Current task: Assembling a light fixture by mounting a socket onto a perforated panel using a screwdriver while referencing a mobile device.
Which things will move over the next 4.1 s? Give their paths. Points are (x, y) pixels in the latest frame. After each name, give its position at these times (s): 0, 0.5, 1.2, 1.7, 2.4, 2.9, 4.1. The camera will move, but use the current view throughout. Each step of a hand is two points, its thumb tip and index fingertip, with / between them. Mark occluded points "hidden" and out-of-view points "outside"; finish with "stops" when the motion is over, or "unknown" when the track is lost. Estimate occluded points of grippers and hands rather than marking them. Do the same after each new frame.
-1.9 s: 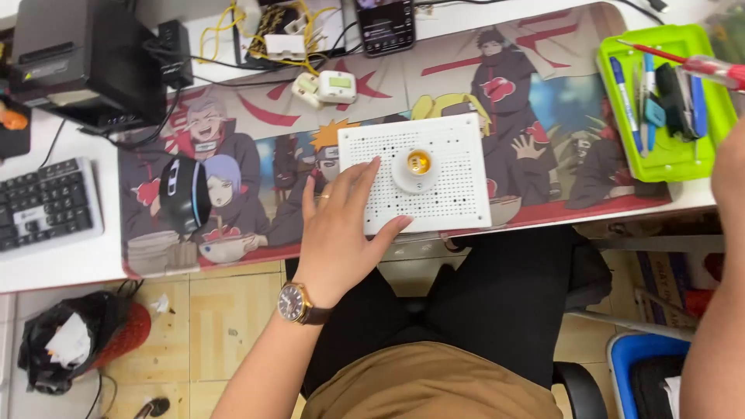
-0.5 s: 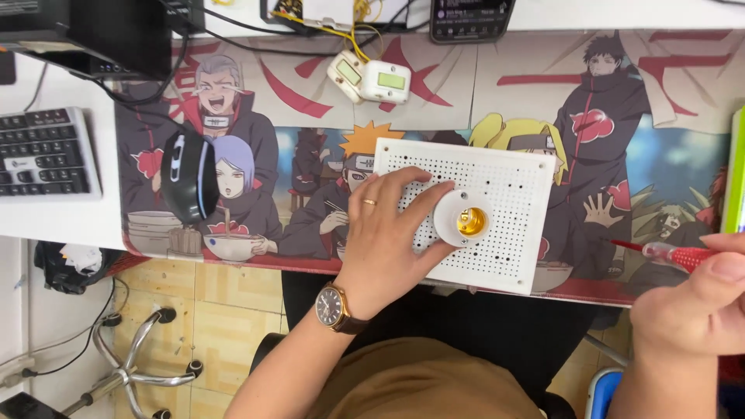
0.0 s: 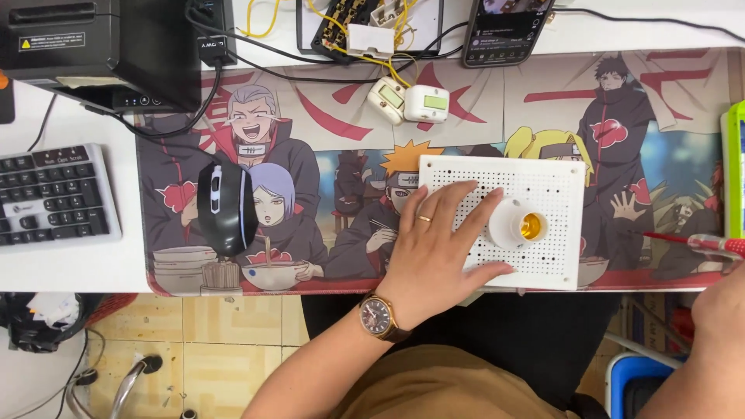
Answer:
red screwdriver: (705, 243) (694, 243) (668, 244) (650, 252) (615, 270) (585, 253) (577, 258)
left hand: (510, 271)/(496, 192) (498, 267)/(487, 195) (508, 262)/(495, 191) (531, 268)/(515, 182) (524, 249)/(527, 190) (521, 251)/(523, 206) (523, 250)/(522, 203)

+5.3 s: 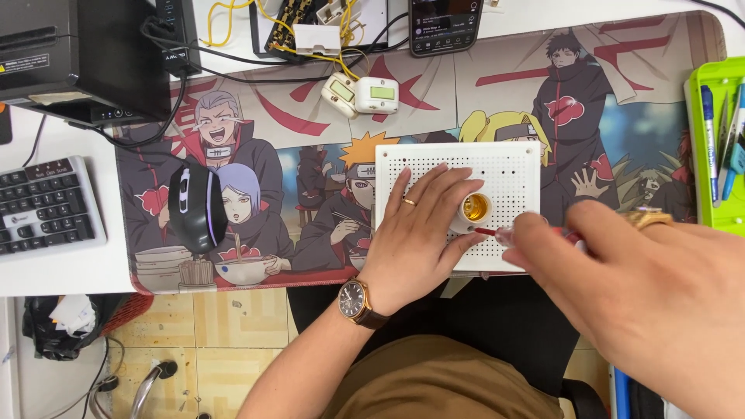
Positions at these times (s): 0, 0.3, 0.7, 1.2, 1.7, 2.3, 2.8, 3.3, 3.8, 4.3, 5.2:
red screwdriver: (510, 235) (525, 247) (521, 241) (526, 238) (520, 241) (503, 253) (511, 242) (492, 229) (496, 225) (511, 234) (494, 224)
left hand: (481, 234)/(475, 187) (477, 234)/(476, 187) (481, 232)/(475, 185) (481, 232)/(476, 185) (480, 231)/(476, 184) (474, 232)/(477, 184) (479, 231)/(475, 184) (475, 231)/(478, 183) (475, 230)/(478, 183) (469, 225)/(444, 184) (461, 226)/(455, 222)
right hand: (532, 232)/(546, 242) (578, 250)/(519, 245) (505, 241)/(587, 272) (536, 244)/(546, 228) (531, 250)/(538, 230) (552, 275)/(511, 253) (534, 257)/(536, 227) (537, 243)/(511, 231) (549, 243)/(500, 232) (500, 234)/(575, 272) (511, 245)/(509, 219)

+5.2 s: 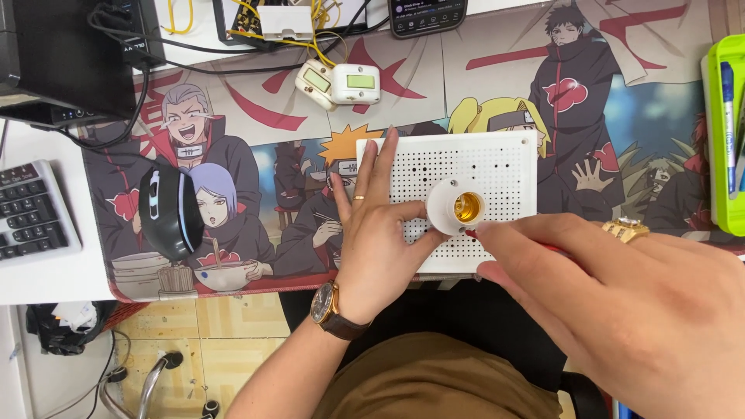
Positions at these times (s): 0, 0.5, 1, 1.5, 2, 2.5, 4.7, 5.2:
red screwdriver: (477, 235) (493, 246) (495, 252) (493, 251) (517, 253) (515, 246) hidden hidden
left hand: (449, 227)/(443, 222) (442, 256)/(445, 245) (442, 257)/(444, 244) (444, 265)/(445, 244) (447, 274)/(445, 243) (445, 274)/(445, 243) (458, 214)/(441, 175) (457, 217)/(444, 175)
right hand: (496, 259)/(493, 229) (547, 265)/(508, 254) (524, 272)/(512, 256) (519, 267)/(506, 254) (498, 263)/(592, 294) (500, 247)/(589, 287) unknown

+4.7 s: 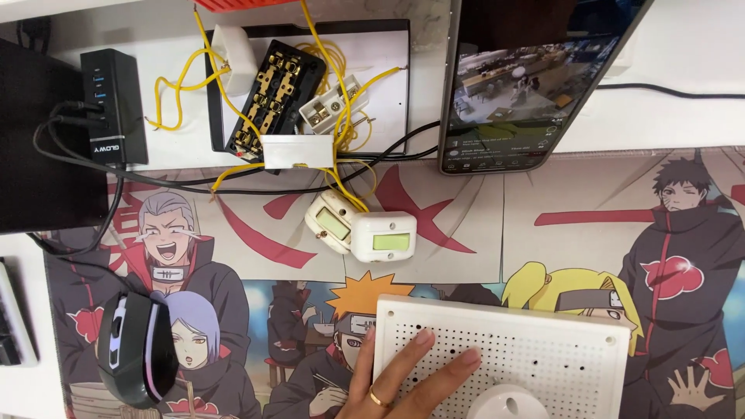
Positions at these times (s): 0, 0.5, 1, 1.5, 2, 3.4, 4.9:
left hand: outside/(476, 364) outside/(479, 359) outside outside outside outside/(519, 417) outside/(521, 403)

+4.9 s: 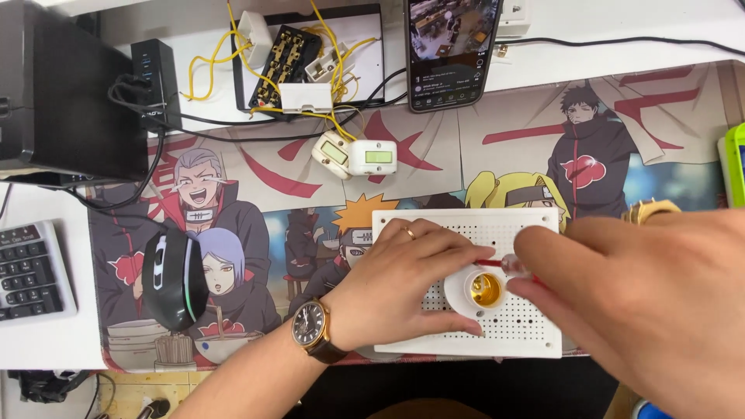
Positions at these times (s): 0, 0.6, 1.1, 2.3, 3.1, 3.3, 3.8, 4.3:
red screwdriver: (516, 267) (501, 226) (538, 262) (506, 282) (507, 263) (514, 262) (515, 259) (510, 273)
right hand: (522, 266)/(570, 275) (610, 250)/(567, 309) (561, 274)/(515, 231) (530, 291)/(532, 269) (550, 269)/(525, 250) (524, 258)/(607, 287) (560, 260)/(518, 253) (523, 275)/(566, 281)

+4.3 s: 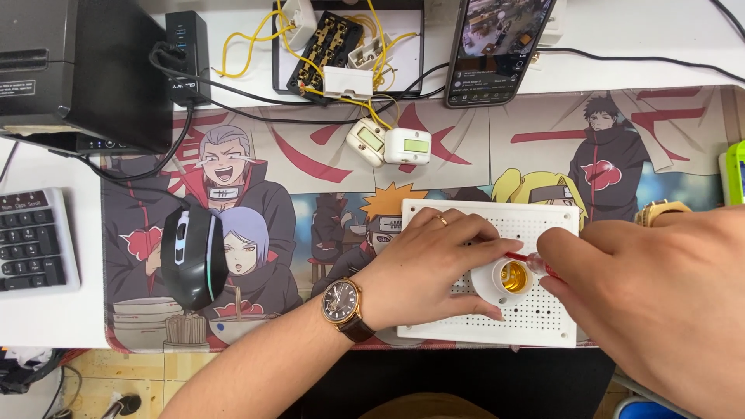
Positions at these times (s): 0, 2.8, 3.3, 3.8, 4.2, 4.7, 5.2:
red screwdriver: (539, 265) hidden (589, 330) (527, 309) (544, 315) (582, 288) (611, 399)
left hand: (499, 321)/(518, 249) (495, 308)/(517, 246) (491, 318)/(514, 246) (496, 304)/(518, 250) (494, 303)/(516, 250) (513, 305)/(532, 221) (505, 305)/(522, 252)

